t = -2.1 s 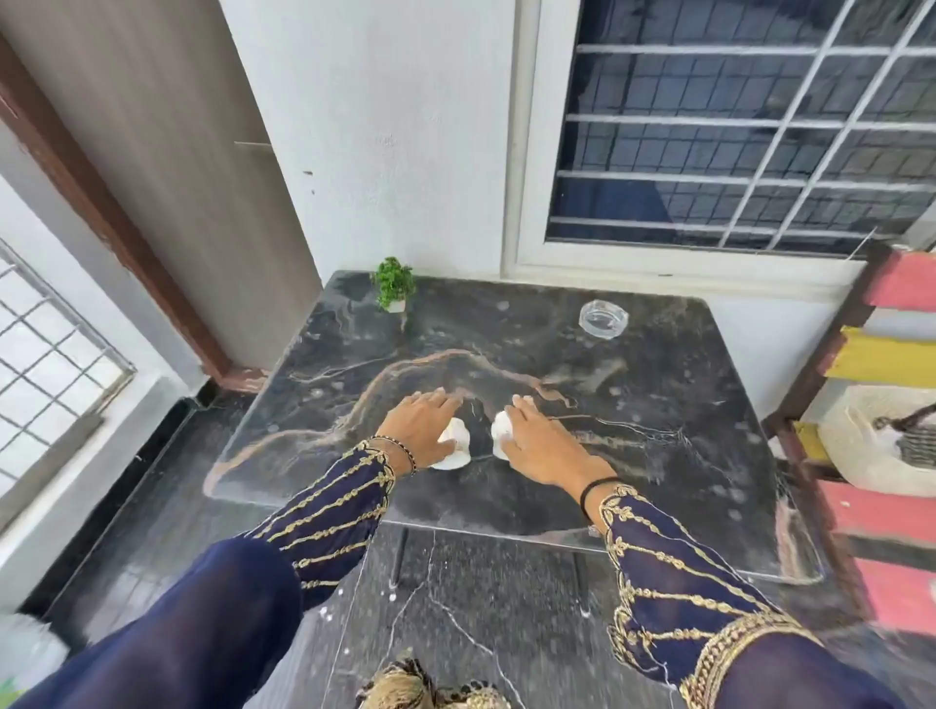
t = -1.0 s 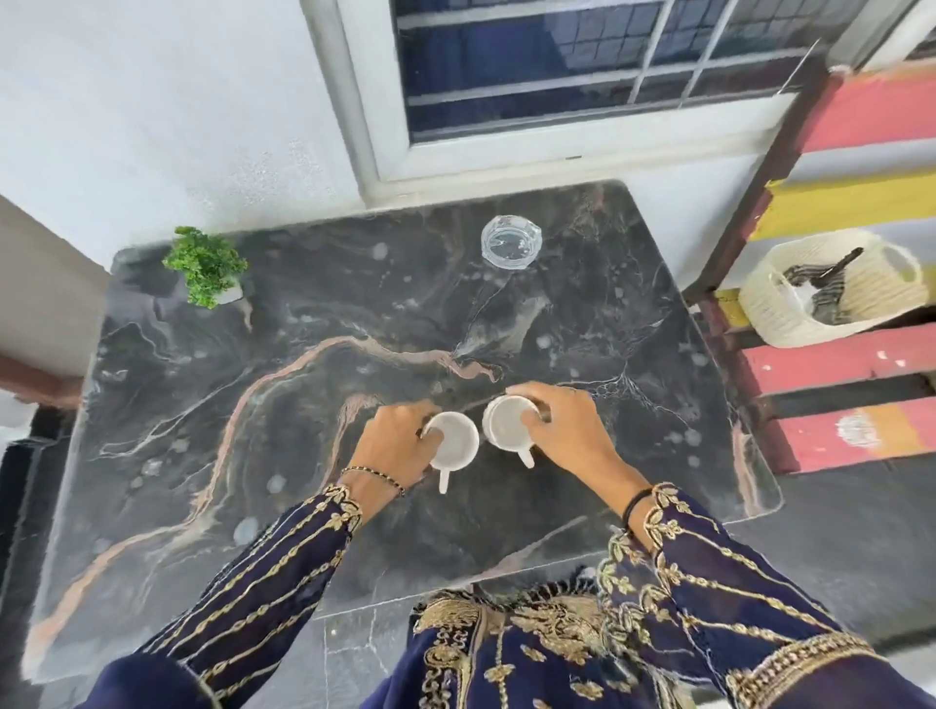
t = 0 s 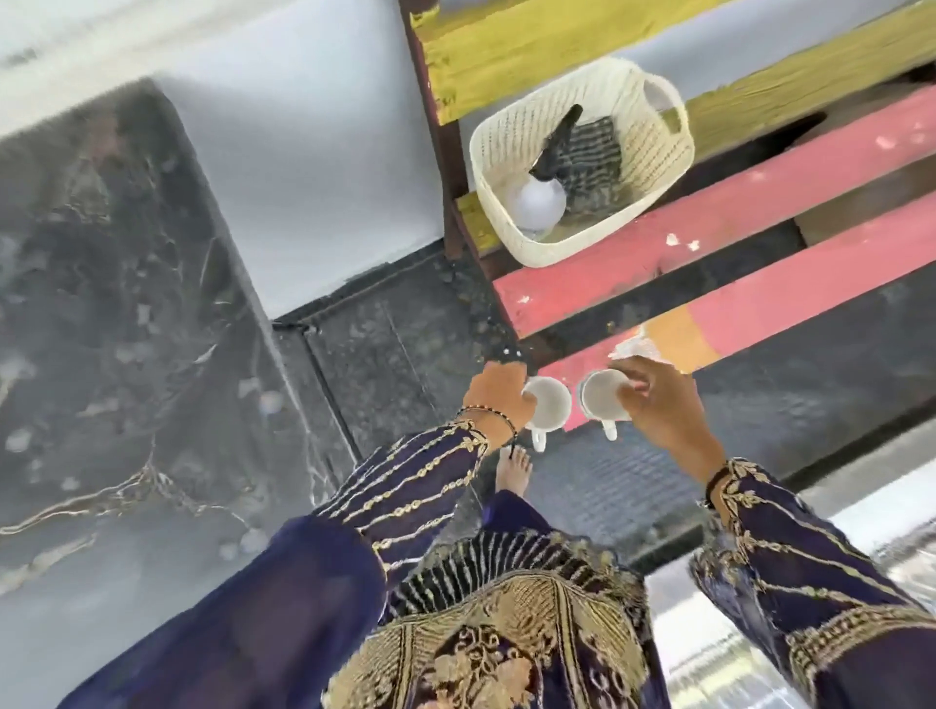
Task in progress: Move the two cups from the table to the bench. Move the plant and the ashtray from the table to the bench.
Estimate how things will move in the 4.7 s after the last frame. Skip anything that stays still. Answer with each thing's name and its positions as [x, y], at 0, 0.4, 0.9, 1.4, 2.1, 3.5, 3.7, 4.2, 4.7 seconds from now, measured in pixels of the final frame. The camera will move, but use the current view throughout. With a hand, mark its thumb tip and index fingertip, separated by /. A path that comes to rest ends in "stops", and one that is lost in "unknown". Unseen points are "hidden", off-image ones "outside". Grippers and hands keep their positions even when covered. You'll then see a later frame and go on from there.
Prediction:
white cup: [546, 403] [576, 388] stops
white cup: [604, 395] [629, 378] [632, 372] hidden hidden hidden hidden hidden [630, 374]
small potted green plant: outside outside outside outside outside outside outside outside [489, 240]
clear glass ashtray: outside outside outside outside outside outside outside [167, 282] [568, 267]
left hand: [527, 393]/[520, 380] [565, 380]/[558, 369] [574, 375]/[548, 362] [368, 326]/[360, 310] outside outside outside outside [486, 260]/[483, 231]
right hand: [626, 395]/[610, 373] [651, 379]/[639, 358] [648, 360]/[649, 342] [403, 306]/[400, 296] outside outside/[12, 297] outside/[15, 289] [194, 284]/[207, 290] [600, 285]/[608, 279]

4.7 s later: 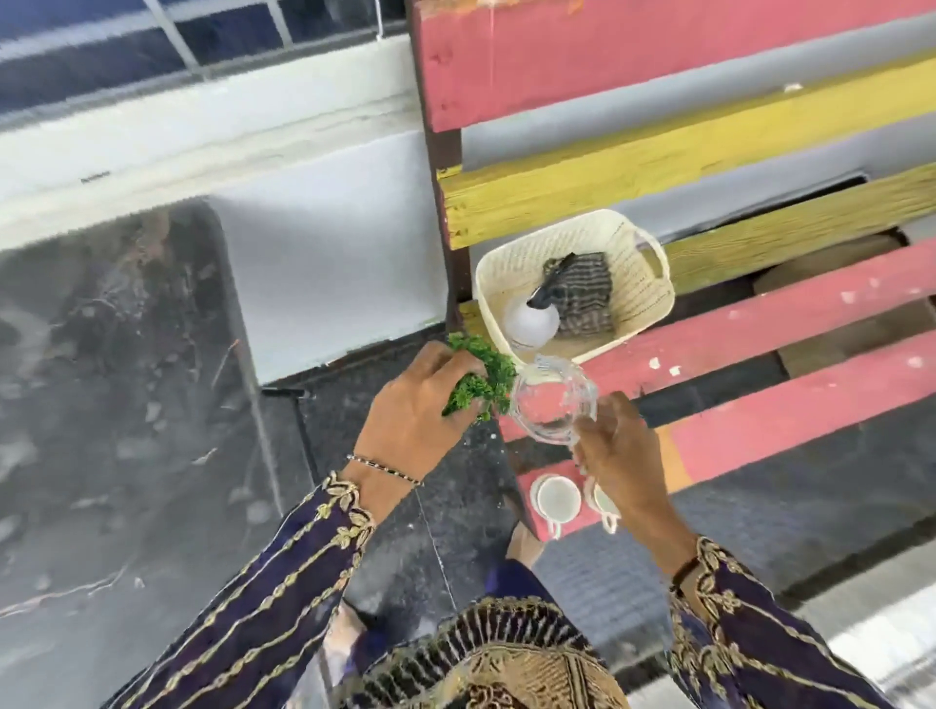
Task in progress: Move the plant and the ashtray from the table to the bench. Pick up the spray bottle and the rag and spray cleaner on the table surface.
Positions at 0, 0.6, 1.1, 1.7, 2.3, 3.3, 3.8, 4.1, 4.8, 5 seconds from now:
small potted green plant: [481, 377] [677, 375] [688, 346] [679, 346] [679, 346] hidden hidden hidden hidden hidden
clear glass ashtray: [553, 399] [689, 446] [697, 448] [692, 439] [692, 439] [692, 439] [692, 439] hidden hidden hidden
spray bottle with black nozzle: [532, 314] [532, 314] [532, 314] [532, 314] [532, 314] [630, 293] [617, 285] [515, 320] outside outside
checkered rag: [582, 292] [582, 292] [582, 292] [582, 292] [582, 292] [572, 279] [550, 292] [413, 315] outside outside
left hand: [476, 401]/[476, 374] [650, 388]/[673, 378] [678, 364]/[689, 352] [666, 366]/[695, 343] [544, 308]/[548, 302] [568, 301]/[550, 304] [553, 264]/[569, 271] [505, 386]/[506, 317] outside unknown
right hand: [580, 421]/[588, 415] [710, 467]/[714, 465] [713, 469]/[718, 469] [721, 454]/[736, 450] [548, 314]/[575, 282] [635, 279]/[661, 252] [616, 261]/[648, 226] [481, 288]/[517, 196] unknown

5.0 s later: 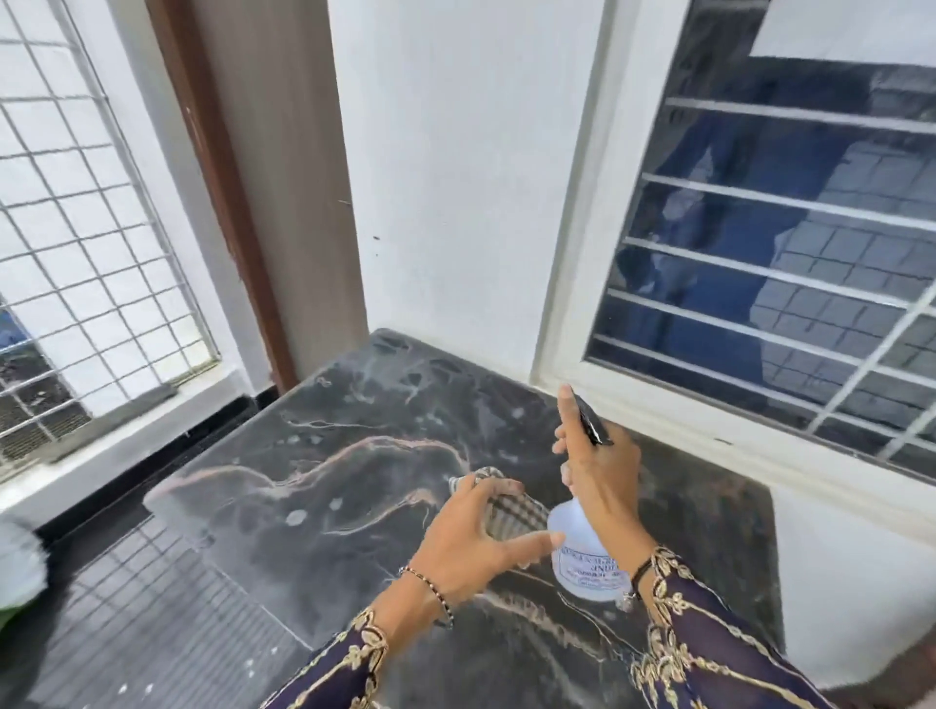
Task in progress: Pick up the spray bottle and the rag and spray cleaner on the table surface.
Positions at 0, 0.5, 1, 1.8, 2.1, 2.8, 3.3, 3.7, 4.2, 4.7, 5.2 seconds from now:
spray bottle with black nozzle: [588, 537] [478, 431] [451, 458] [356, 547] [387, 604] [506, 548] [539, 469] [595, 484] [619, 605] outside outside
checkered rag: [505, 510] [353, 407] [286, 429] [70, 538] [94, 544] [279, 474] [381, 420] [393, 425] [339, 488] [169, 658] outside
left hand: [564, 541]/[527, 486] [378, 423]/[368, 409] [300, 433]/[300, 425] [99, 532]/[108, 523] [124, 534]/[133, 525] [291, 471]/[297, 468] [388, 432]/[390, 420] [402, 439]/[402, 427] [353, 498]/[358, 475] [210, 646]/[221, 606] [289, 702]/[301, 656]
right hand: [566, 391]/[559, 441] [452, 335]/[455, 381] [409, 361]/[430, 408] [300, 438]/[319, 496] [328, 481]/[353, 538] [466, 420]/[492, 464] [518, 359]/[533, 407] [586, 370]/[588, 429] [580, 448]/[595, 513] [482, 594]/[503, 669] outside

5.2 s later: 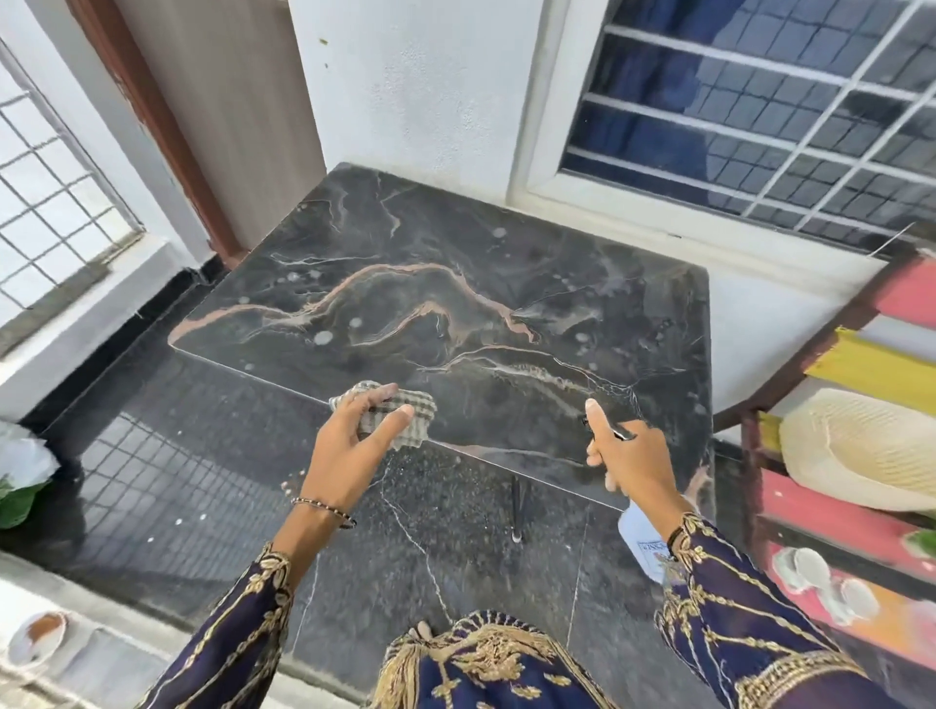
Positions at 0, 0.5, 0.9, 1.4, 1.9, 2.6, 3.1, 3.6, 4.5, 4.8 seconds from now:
spray bottle with black nozzle: [645, 532] [772, 586] [800, 485] [769, 397] [749, 359] [780, 336] [878, 382] [850, 440] stops
checkered rag: [390, 414] [563, 388] [672, 345] [677, 314] [686, 290] [723, 291] [838, 333] [816, 360] [824, 369] [789, 363]
left hand: [407, 409]/[401, 388] [579, 384]/[572, 369] [687, 337]/[671, 325] [689, 311]/[674, 299] [702, 287]/[677, 278] [738, 291]/[727, 278] [853, 334]/[845, 321] [824, 359]/[820, 349] [827, 357]/[827, 354] [792, 349]/[805, 353]
right hand: [589, 400]/[598, 446] [735, 442]/[733, 495] [765, 374]/[753, 418] [749, 297]/[743, 342] [756, 254]/[738, 295] [781, 238]/[759, 282] [876, 322]/[888, 336] [853, 411]/[887, 409] [867, 417]/[877, 410] [798, 352]/[806, 341]

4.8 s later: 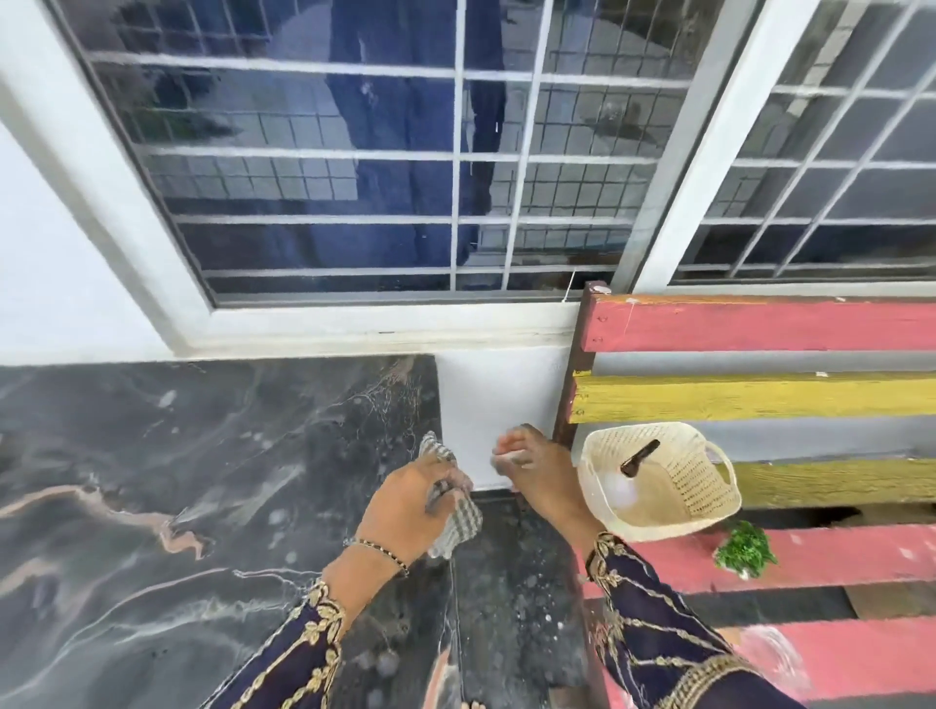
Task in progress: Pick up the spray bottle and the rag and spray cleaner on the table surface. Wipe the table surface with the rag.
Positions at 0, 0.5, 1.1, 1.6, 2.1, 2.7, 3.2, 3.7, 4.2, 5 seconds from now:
checkered rag: [453, 512] outside outside outside outside outside outside outside outside outside
left hand: [452, 491]/[470, 489] outside outside outside outside outside outside outside outside outside
right hand: [496, 459]/[502, 441] [158, 671]/[165, 634] outside outside outside outside outside outside outside outside

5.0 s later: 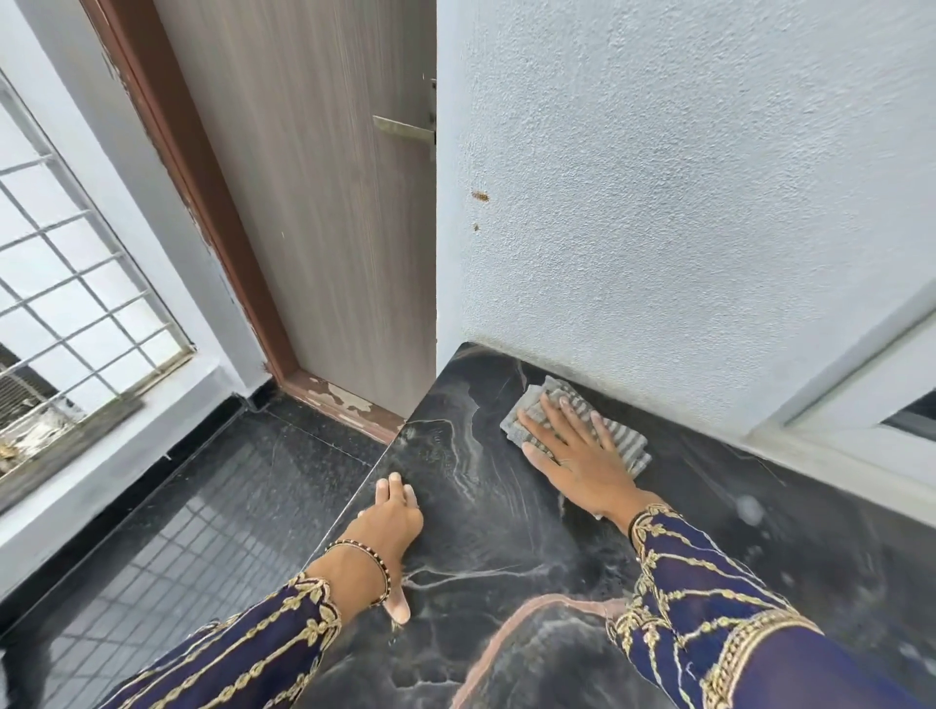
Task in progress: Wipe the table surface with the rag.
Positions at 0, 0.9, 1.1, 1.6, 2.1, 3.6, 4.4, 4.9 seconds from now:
checkered rag: [575, 433] outside outside [603, 657] [609, 427] outside outside [775, 498]
left hand: [403, 614]/[406, 476] outside outside [564, 687]/[522, 580] [547, 641]/[501, 498] outside outside/[689, 704] outside/[658, 581]
right hand: [527, 446]/[522, 408] outside outside [549, 706]/[521, 633] [572, 435]/[558, 400] outside outside [737, 508]/[711, 468]

